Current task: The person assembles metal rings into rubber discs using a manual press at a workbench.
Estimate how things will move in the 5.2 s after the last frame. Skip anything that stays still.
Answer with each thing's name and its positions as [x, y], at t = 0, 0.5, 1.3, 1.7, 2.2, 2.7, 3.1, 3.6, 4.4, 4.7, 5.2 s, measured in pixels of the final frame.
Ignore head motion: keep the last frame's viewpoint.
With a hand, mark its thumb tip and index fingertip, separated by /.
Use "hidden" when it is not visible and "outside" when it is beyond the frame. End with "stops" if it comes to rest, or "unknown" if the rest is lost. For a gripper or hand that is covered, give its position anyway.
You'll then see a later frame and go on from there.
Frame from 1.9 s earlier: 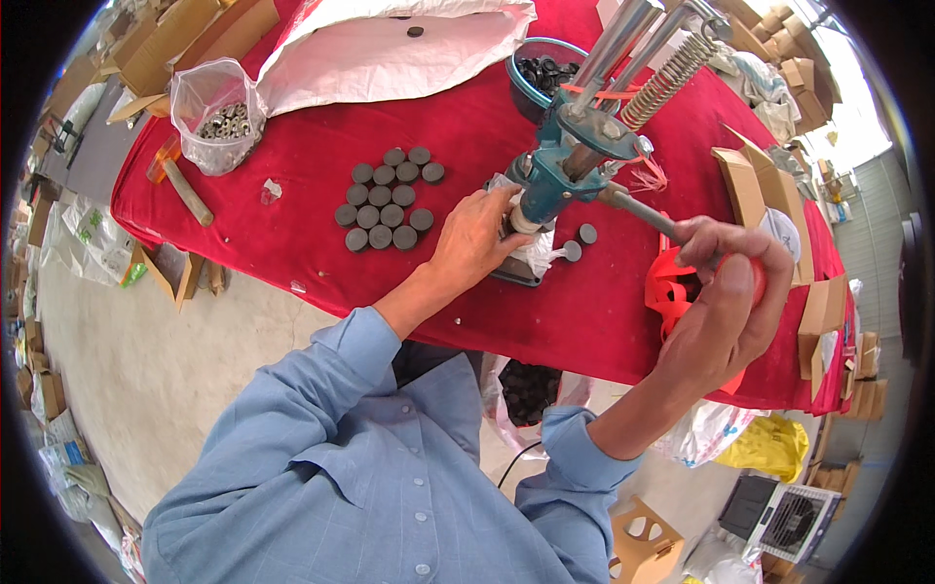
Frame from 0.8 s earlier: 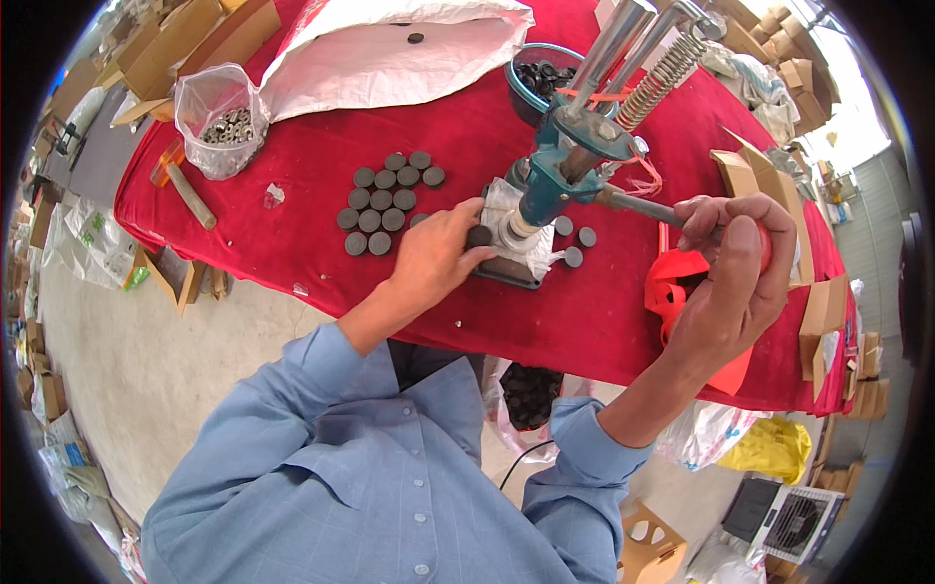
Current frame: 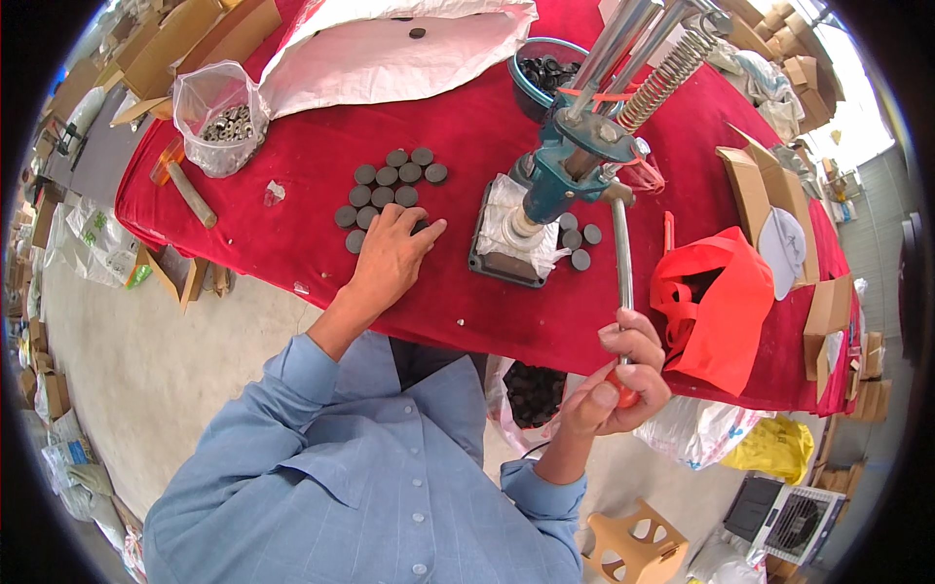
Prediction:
press lever with red knob: [625, 289] [678, 219] [632, 284] [676, 217] [663, 225] [656, 244] [620, 289] [663, 245] [621, 285] [638, 274] [681, 202]
dark rubber disc: [422, 226] [503, 226] hidden hidden hidden hidden hidden hidden hidden hidden hidden
dark rubber disc: [435, 172] [435, 172] [450, 201] [505, 228] [512, 223] [510, 223] hidden hidden hidden hidden hidden
dark rubber disc: [422, 156] [422, 156] [422, 156] [422, 156] [422, 156] [422, 156] [448, 178] [483, 210] hidden hidden hidden
dark rubber disc: [411, 172] [411, 172] [411, 172] [411, 172] [411, 172] [411, 172] [411, 172] [411, 172] [409, 175] [403, 188] [501, 214]
left hand: [428, 246]/[437, 219] [508, 244]/[503, 189] [454, 216]/[449, 174] [506, 244]/[507, 181] [518, 240]/[517, 181] [519, 244]/[519, 177] [455, 180]/[449, 150] [496, 227]/[486, 169] [425, 205]/[425, 176] [414, 208]/[415, 177] [513, 237]/[499, 172]
right hand: [601, 386]/[625, 365] [746, 238]/[744, 213] [616, 387]/[647, 355] [759, 233]/[749, 207] [744, 283]/[746, 245] [707, 333]/[719, 292] [578, 410]/[613, 378] [707, 318]/[720, 281] [588, 404]/[619, 370] [634, 386]/[660, 346] [762, 195]/[749, 171]

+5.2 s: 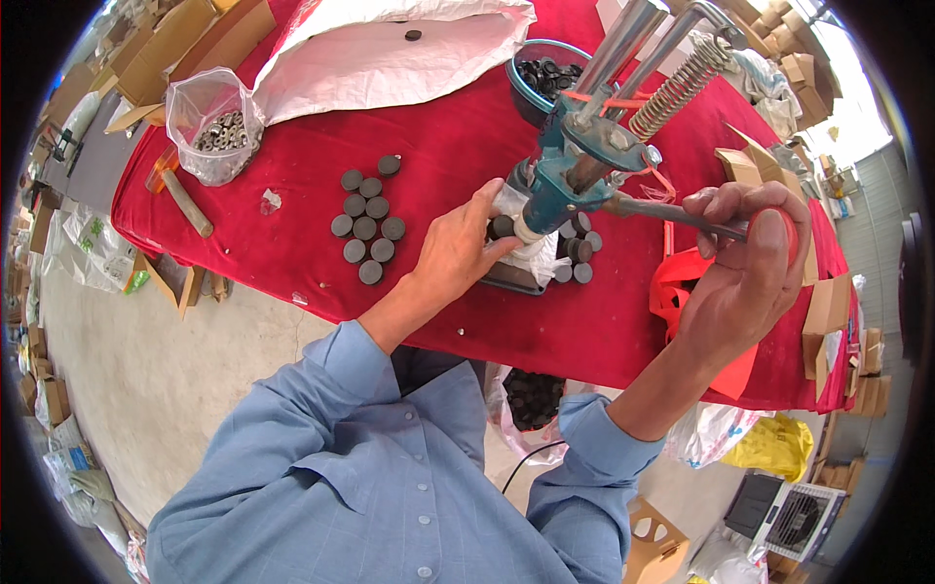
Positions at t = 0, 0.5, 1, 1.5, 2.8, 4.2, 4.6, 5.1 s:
press lever with red knob: [687, 218] [677, 225] [622, 295] [622, 293] [636, 289] [620, 298] [668, 251] [661, 254]
dark rubber disc: [355, 204] [355, 204] [355, 204] [383, 182] stops
dark rubber disc: [377, 207] [377, 207] [377, 207] [403, 190] stops
dark rubber disc: [393, 228] [393, 228] [393, 228] [419, 232] hidden hidden hidden hidden
dark rubber disc: [342, 225] [342, 225] [343, 224] [401, 211] stops
dark rubber disc: [365, 228] [365, 228] [365, 228] [427, 222] hidden [424, 223] stops
dark rubber disc: [383, 250] [383, 250] [383, 250] [411, 251] [444, 224] hidden hidden hidden
dark rubber disc: [354, 251] [354, 251] [357, 250] hidden hidden [402, 237] stops
dark rubber disc: [371, 272] [371, 272] [367, 271] [397, 262] hidden [420, 262] [500, 243] [509, 242]
left hand: [514, 245]/[499, 179] [532, 254]/[516, 193] [388, 278]/[340, 221] [434, 262]/[413, 202] [465, 251]/[468, 224] [426, 285]/[436, 255] [508, 255]/[501, 205] [534, 252]/[523, 197]
right hand: [768, 213]/[755, 186] [766, 253]/[750, 218] [596, 415]/[625, 376] [605, 407]/[626, 372] [617, 423]/[649, 376] [589, 413]/[615, 370] [728, 318]/[729, 265] [718, 326]/[716, 280]

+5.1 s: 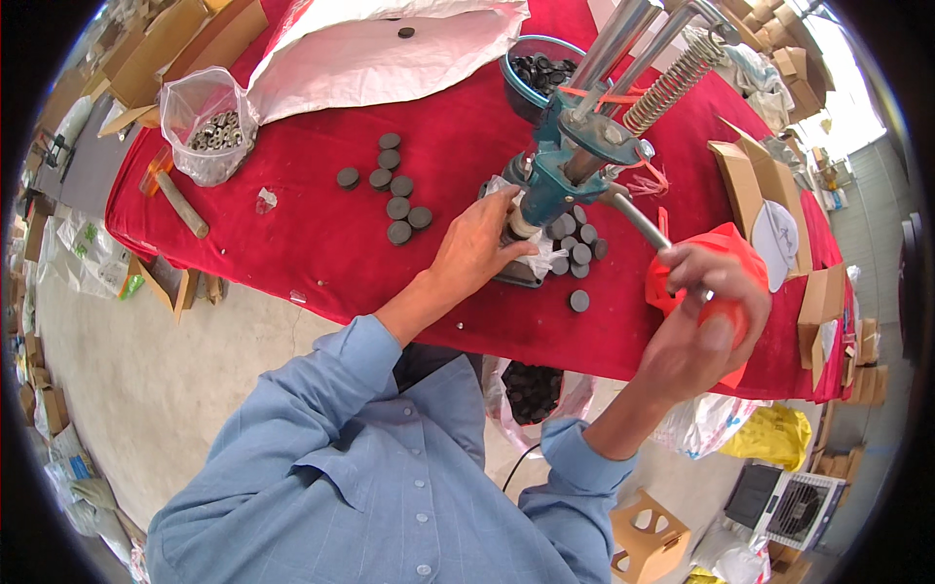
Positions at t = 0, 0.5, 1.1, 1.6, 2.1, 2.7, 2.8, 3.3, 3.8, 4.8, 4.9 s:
press lever with red knob: [659, 242] [635, 285] [677, 217] [694, 173] [669, 227] [641, 278] [654, 255] [675, 221] [630, 282] [652, 270] [625, 287]
dark rubber disc: [421, 218] [421, 218] [421, 218] [421, 218] [421, 218] [426, 231] [444, 234] [509, 231] hidden hidden hidden
dark rubber disc: [399, 232] [397, 227] [497, 224] [507, 228] [507, 233] hidden hidden hidden hidden hidden hidden
left hand: [530, 245]/[518, 191] [415, 250]/[414, 221] [510, 240]/[500, 194] [514, 249]/[508, 203] [526, 247]/[516, 196] [432, 243]/[435, 212] [453, 248]/[448, 206] [531, 244]/[518, 190] [397, 234]/[401, 212] [491, 225]/[479, 185] [442, 208]/[437, 181]
right hand: [717, 312]/[713, 268] [622, 398]/[640, 348] [756, 228]/[729, 198] [768, 125]/[733, 123] [751, 282]/[729, 237] [647, 394]/[661, 331] [690, 357]/[691, 294] [753, 249]/[725, 212] [610, 407]/[631, 349] [676, 378]/[689, 322] [617, 407]/[636, 360]

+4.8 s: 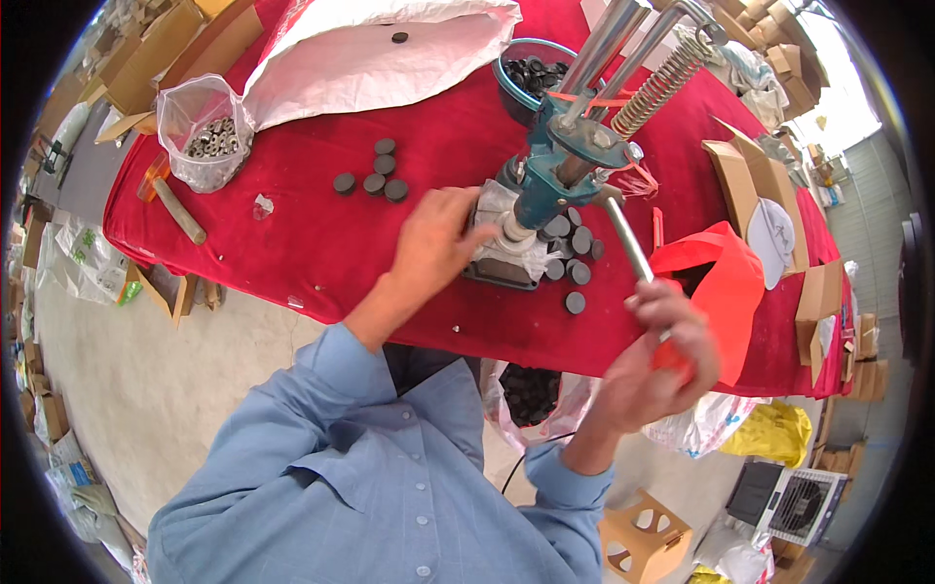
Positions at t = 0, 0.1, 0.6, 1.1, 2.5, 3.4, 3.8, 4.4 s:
press lever with red knob: [643, 269] [617, 287] [642, 275] [664, 220] [659, 230] [636, 273] [670, 210] [613, 280]
dark rubber disc: [384, 164] [384, 164] [384, 164] [384, 164] [384, 164] [482, 226] [502, 235] hidden
dark rubber disc: [374, 182] [374, 182] [374, 182] [374, 182] [502, 233] hidden hidden hidden
dark rubber disc: [396, 190] [401, 194] [424, 212] [499, 232] hidden hidden hidden hidden
left hand: [485, 228]/[472, 189] [436, 212]/[431, 186] [428, 224]/[423, 192] [519, 245]/[509, 196] [508, 236]/[498, 195] [481, 235]/[474, 191] [517, 248]/[510, 202] [394, 158]/[387, 132]
right hand: [669, 376]/[681, 320] [611, 406]/[630, 359] [659, 378]/[672, 322] [746, 264]/[732, 215] [732, 294]/[716, 247] [656, 382]/[666, 320] [759, 222]/[733, 184] [602, 415]/[621, 359]

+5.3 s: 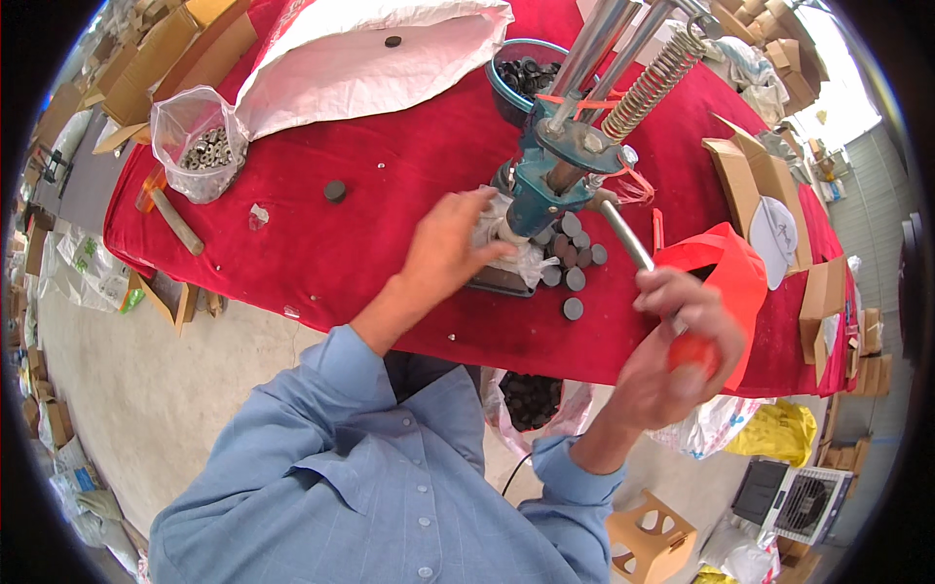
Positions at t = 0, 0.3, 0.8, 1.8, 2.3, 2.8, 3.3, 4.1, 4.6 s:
press lever with red knob: [644, 264] [610, 295] [671, 221] [631, 285] [674, 157] stops
dark rubber disc: [335, 190] [330, 187] [462, 230] [497, 236] [449, 279] [472, 292] [487, 337] [491, 338] hidden
dark rubber disc: [573, 308] [573, 308] [573, 308] [573, 308] [573, 308] [572, 311] [533, 339] [530, 339] [564, 360]
left hand: [502, 242]/[486, 191] [353, 198]/[351, 178] [468, 244]/[454, 187] [510, 251]/[501, 192] [467, 293]/[464, 236] [468, 306]/[480, 276] [518, 347]/[525, 324] [519, 341]/[522, 328] [568, 378]/[568, 338]
right hand: [688, 376]/[686, 311] [591, 423]/[613, 366] [764, 229]/[725, 191] [644, 396]/[652, 329] [679, 194]/[705, 163] [561, 322]/[581, 300] [524, 358]/[543, 325] [518, 369]/[539, 359] [554, 371]/[569, 339]

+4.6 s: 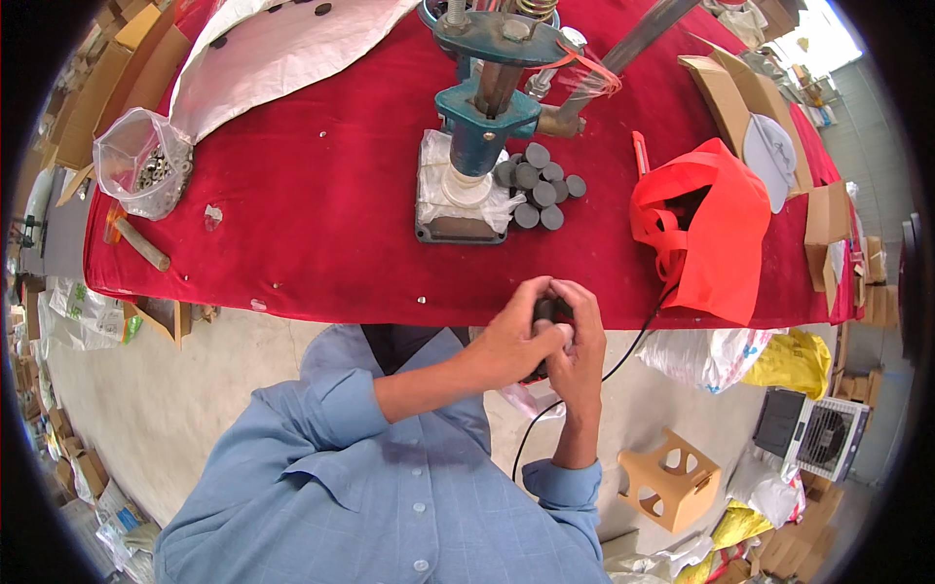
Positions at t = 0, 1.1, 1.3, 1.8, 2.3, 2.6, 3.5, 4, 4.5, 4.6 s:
bunch of dark rubber discs: [536, 187] [554, 177] [555, 188] [559, 233] [572, 244] [580, 234] [618, 329] hidden hidden hidden
left hand: [559, 329]/[554, 285] [575, 208]/[565, 163] [581, 225]/[575, 183] [576, 279]/[549, 204] [582, 286]/[553, 192] [583, 276]/[557, 186] [613, 345]/[624, 301] [582, 376]/[605, 322] [499, 338]/[505, 310] [485, 337]/[488, 306]
right hand: [542, 323]/[554, 286] [609, 311]/[604, 285] [610, 202]/[606, 163] [564, 204]/[533, 182] [594, 220]/[573, 191] [607, 229]/[592, 197] [629, 320]/[632, 290] [608, 341]/[619, 301] [512, 348]/[534, 269] [498, 343]/[515, 290]

